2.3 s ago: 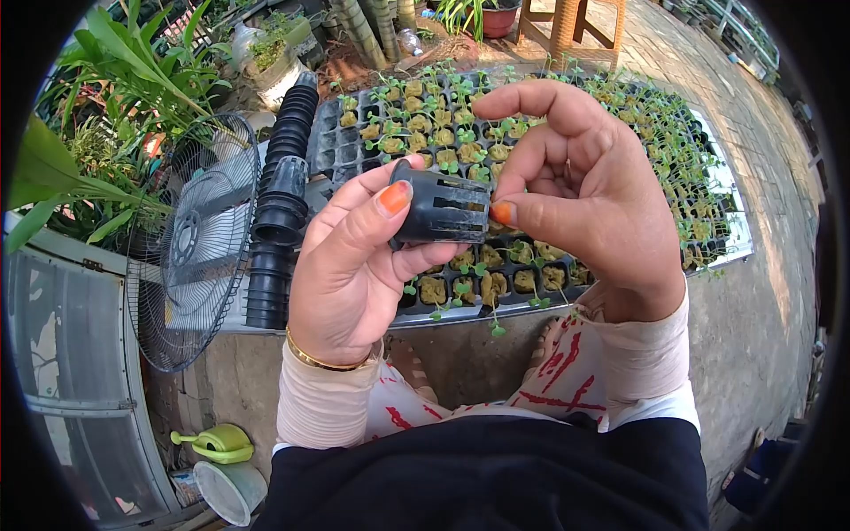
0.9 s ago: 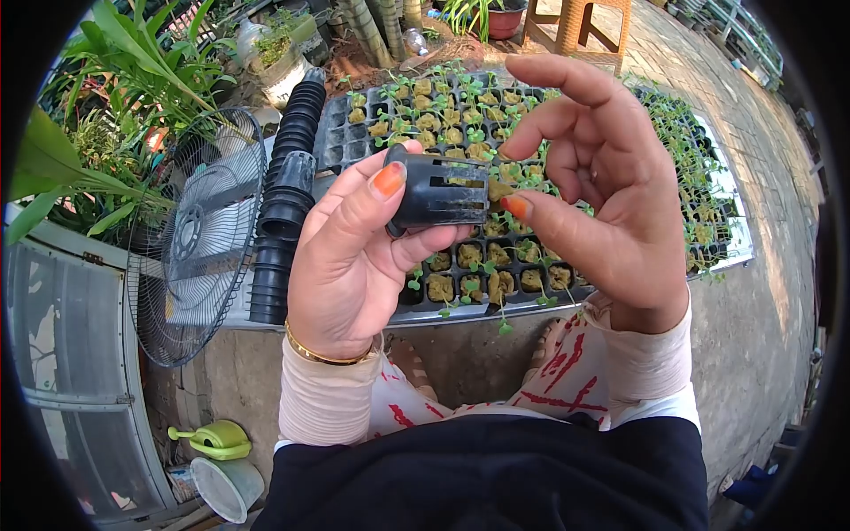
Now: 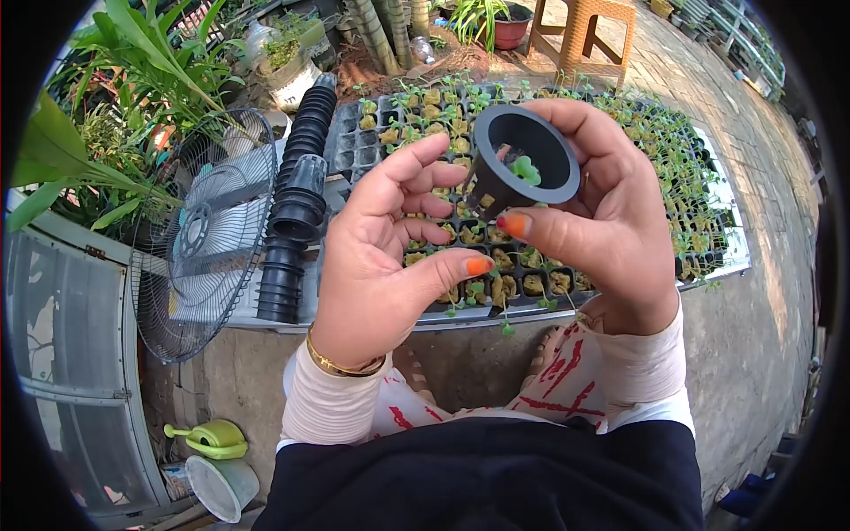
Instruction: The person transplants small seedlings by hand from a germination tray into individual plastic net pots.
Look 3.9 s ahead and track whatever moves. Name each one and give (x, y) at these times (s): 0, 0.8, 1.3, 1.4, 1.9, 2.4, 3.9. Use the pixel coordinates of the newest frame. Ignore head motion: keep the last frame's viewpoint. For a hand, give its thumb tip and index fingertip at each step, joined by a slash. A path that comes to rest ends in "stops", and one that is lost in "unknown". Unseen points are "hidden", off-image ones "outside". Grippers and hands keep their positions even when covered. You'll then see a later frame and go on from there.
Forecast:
black slotted net pot: (521, 162) (508, 164) (500, 181) (481, 200) (271, 175) (195, 230) (218, 253)
seedling in rockwool plug: (483, 204) (470, 219) (475, 190) (457, 197) (284, 241) (199, 254) (222, 282)
left hand: (492, 264)/(433, 137) (466, 225)/(461, 191) (446, 238)/(424, 161) (444, 258)/(419, 162) (254, 188)/(278, 150) (181, 213)/(200, 218) (285, 245)/(270, 214)
right hand: (510, 228)/(512, 118) (523, 200)/(502, 113) (485, 236)/(510, 110) (473, 250)/(499, 122) (301, 207)/(297, 133) (189, 235)/(205, 220) (298, 226)/(292, 213)

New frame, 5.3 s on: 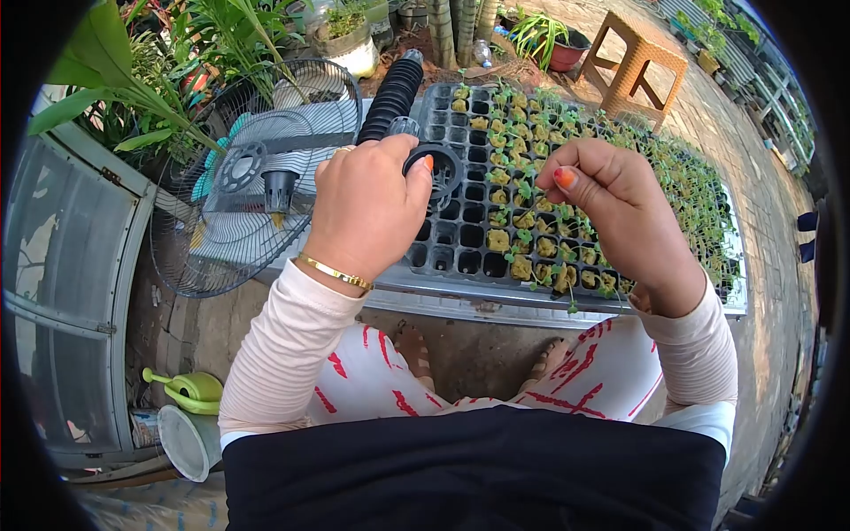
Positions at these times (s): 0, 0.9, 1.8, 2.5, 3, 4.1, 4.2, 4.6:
seedling in rockwool plug: (498, 240) (496, 239) (498, 236) (504, 214) (456, 53) (458, 118) stops
left hand: (423, 167)/(413, 153) (485, 262)/(489, 230) (482, 256)/(482, 225) (492, 221)/(500, 197) (445, 59)/(428, 46) (454, 118)/(457, 103) (456, 109)/(454, 104) (452, 107)/(448, 109)
right hand: (555, 172)/(550, 187) (527, 207)/(524, 203) (547, 183)/(539, 198) (549, 252)/(545, 173) (640, 169)/(648, 116) (661, 171)/(668, 128) stops

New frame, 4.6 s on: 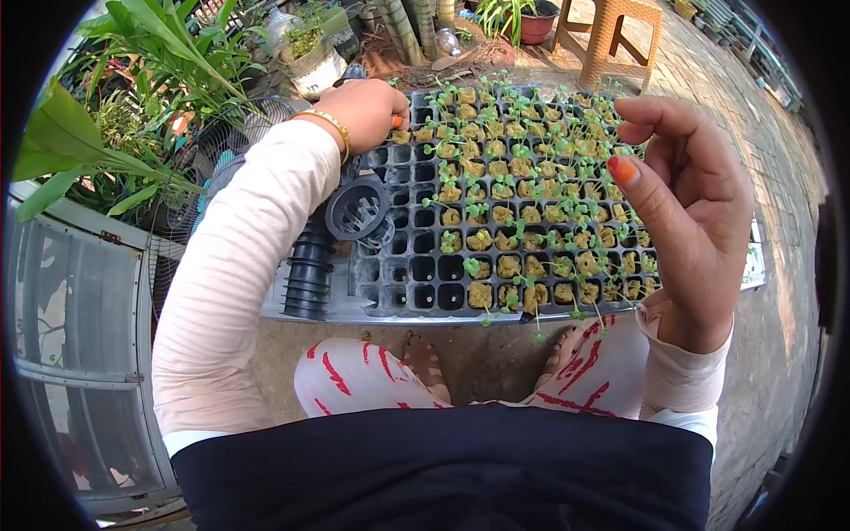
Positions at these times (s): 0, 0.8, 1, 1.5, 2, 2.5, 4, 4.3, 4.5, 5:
thin wooden stick: hidden hidden (596, 190) (471, 234) hidden hidden (462, 211) (465, 208) (465, 208) (537, 221)
left hand: (394, 122)/(392, 123) (431, 87)/(387, 124) (410, 89)/(389, 82) (427, 278)/(426, 245) (439, 264)/(433, 237) (439, 262)/(432, 236) (440, 258)/(435, 232) (441, 253)/(435, 228) (439, 253)/(430, 231) (431, 271)/(425, 235)
right hand: (618, 171)/(623, 109) (619, 148)/(589, 123) (626, 140)/(565, 129) (486, 209)/(483, 199) (455, 210)/(453, 202) (455, 204)/(453, 198) (465, 184)/(470, 194) (470, 174)/(473, 182) (468, 172)/(477, 184) (613, 138)/(569, 168)

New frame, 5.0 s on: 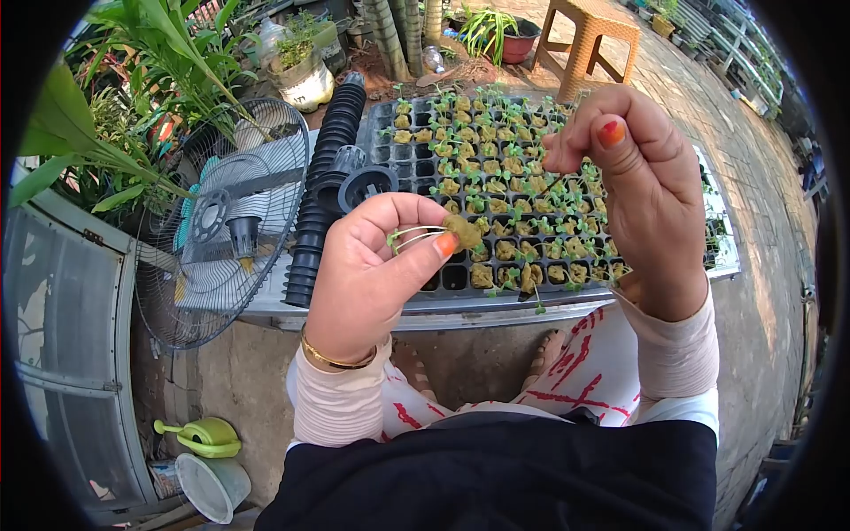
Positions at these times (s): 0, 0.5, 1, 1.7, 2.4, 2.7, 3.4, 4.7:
black slotted net pot: (367, 189) (367, 189) (367, 189) (407, 184) (426, 191) (439, 197) (453, 199) (460, 210)
seedling in rockwool plug: (462, 232) (471, 238) (534, 193) (540, 200) (530, 209) (523, 213) (513, 214) (514, 226)
left hand: (451, 241)/(443, 211) (454, 238)/(453, 218) (368, 240)/(350, 195) (353, 189)/(388, 170) (378, 193)/(410, 173) (399, 202)/(416, 176) (423, 207)/(430, 178) (441, 206)/(429, 171)
right hand: (607, 116)/(572, 144) (489, 265)/(475, 223) (542, 221)/(542, 181) (553, 223)/(561, 189) (543, 225)/(553, 197) (537, 228)/(542, 200) (526, 230)/(524, 201) (532, 232)/(532, 221)

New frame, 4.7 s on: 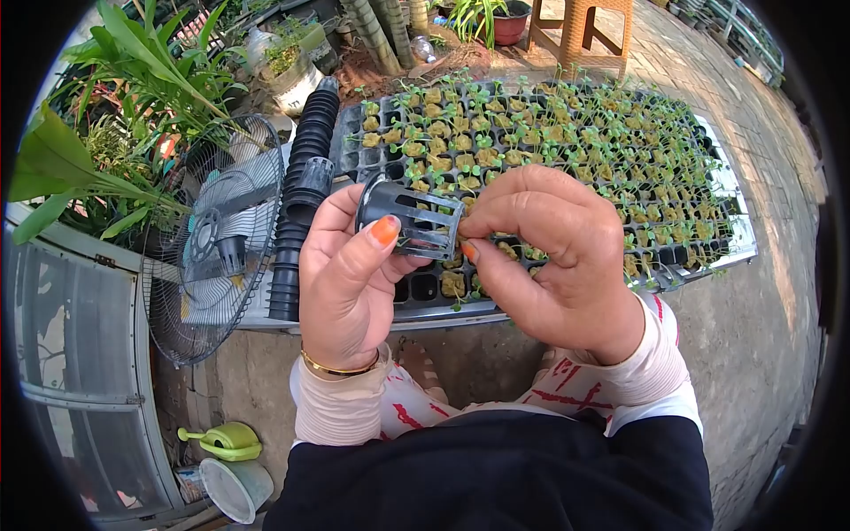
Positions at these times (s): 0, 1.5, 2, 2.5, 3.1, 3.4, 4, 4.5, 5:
black slotted net pot: (409, 220) (408, 223) (431, 245) (527, 172) (521, 177) (516, 176) (242, 189) (250, 220) (236, 243)
seedling in rockwool plug: (467, 234) (472, 236) (487, 276) (497, 246) (488, 242) (479, 244) (247, 242) (265, 241) (256, 252)
left hand: (376, 223)/(372, 183) (369, 216)/(384, 180) (459, 280)/(403, 193) (475, 269)/(424, 175) (491, 251)/(467, 217) (487, 253)/(465, 223) (183, 250)/(178, 219) (221, 256)/(214, 238) (210, 256)/(203, 259)
right hand: (487, 239)/(480, 229) (488, 255)/(481, 225) (494, 299)/(452, 181) (533, 228)/(524, 108) (525, 231)/(522, 111) (519, 228)/(521, 115) (209, 217)/(236, 159) (234, 229)/(250, 213) (234, 256)/(241, 222)

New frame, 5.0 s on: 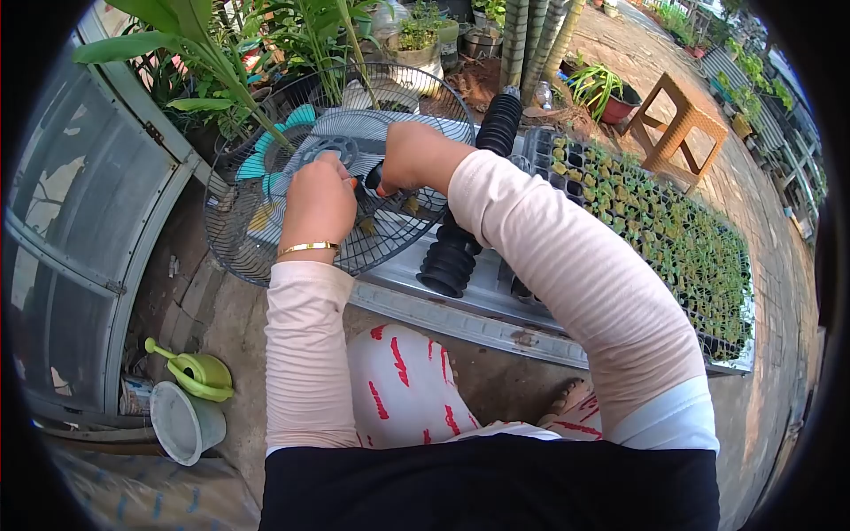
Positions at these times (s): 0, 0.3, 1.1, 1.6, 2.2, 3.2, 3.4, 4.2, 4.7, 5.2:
black slotted net pot: (382, 183) (399, 170) stops
black slotted net pot: hidden hidden hidden (504, 214) (546, 242) (576, 242) (576, 242) (576, 242) (576, 242) hidden
seedling in rockwool plug: (604, 308) (604, 308) (604, 308) (604, 308) (604, 308) (604, 308) (604, 308) (611, 303) (641, 290) (652, 267)
thin wooden stick: hidden hidden hidden hidden (693, 272) (634, 293) (635, 292) (638, 289) (697, 293) (721, 290)
left hand: (352, 182)/(340, 179) (392, 171)/(378, 152) (496, 183)/(494, 177) (508, 211)/(513, 192) (544, 222)/(549, 214) (593, 328)/(597, 297) (596, 327)/(601, 296) (602, 320)/(607, 294) (642, 283)/(627, 274) (652, 248)/(643, 249)
right hand: (385, 196)/(402, 167) (503, 129)/(510, 117) (514, 199)/(509, 185) (532, 218)/(530, 200) (708, 251)/(688, 255) (643, 292)/(646, 288) (639, 299)/(642, 293) (649, 273)/(640, 273) (712, 274)/(695, 274) (739, 282)/(726, 271)

